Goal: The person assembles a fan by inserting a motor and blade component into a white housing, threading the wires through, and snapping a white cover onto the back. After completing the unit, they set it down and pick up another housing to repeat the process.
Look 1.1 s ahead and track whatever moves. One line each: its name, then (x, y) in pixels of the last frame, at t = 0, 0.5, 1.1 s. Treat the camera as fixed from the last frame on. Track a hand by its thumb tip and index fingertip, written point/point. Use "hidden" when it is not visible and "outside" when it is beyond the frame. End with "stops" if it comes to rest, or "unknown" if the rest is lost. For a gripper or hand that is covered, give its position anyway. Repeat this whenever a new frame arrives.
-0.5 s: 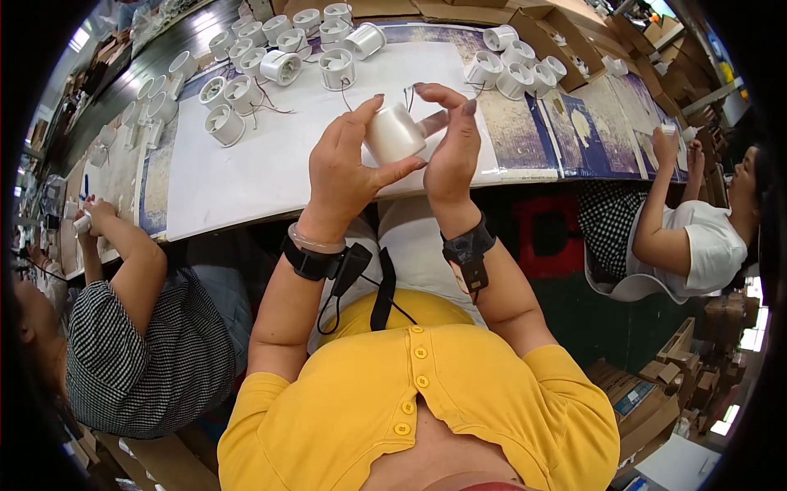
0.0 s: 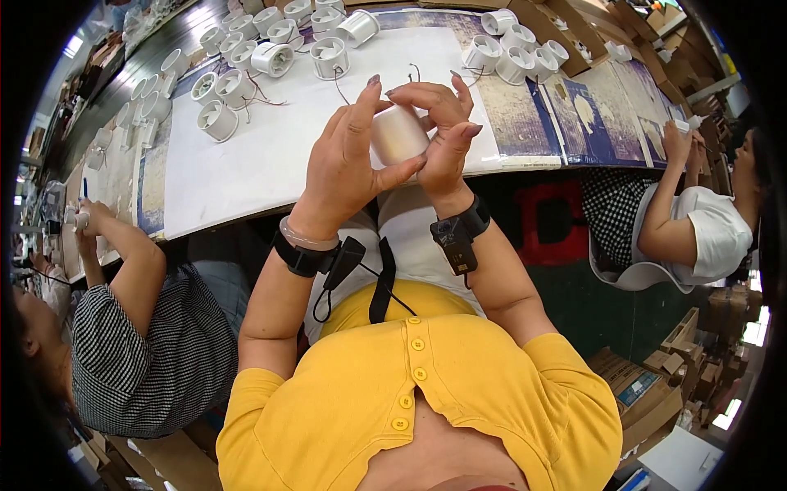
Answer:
white cylindrical fan housing: (398, 136) (378, 127) (374, 133)
left hand: (421, 160)/(380, 84) (339, 130)/(349, 99) (370, 129)/(356, 107)
right hand: (467, 119)/(395, 98) (469, 90)/(389, 92) (428, 104)/(382, 102)

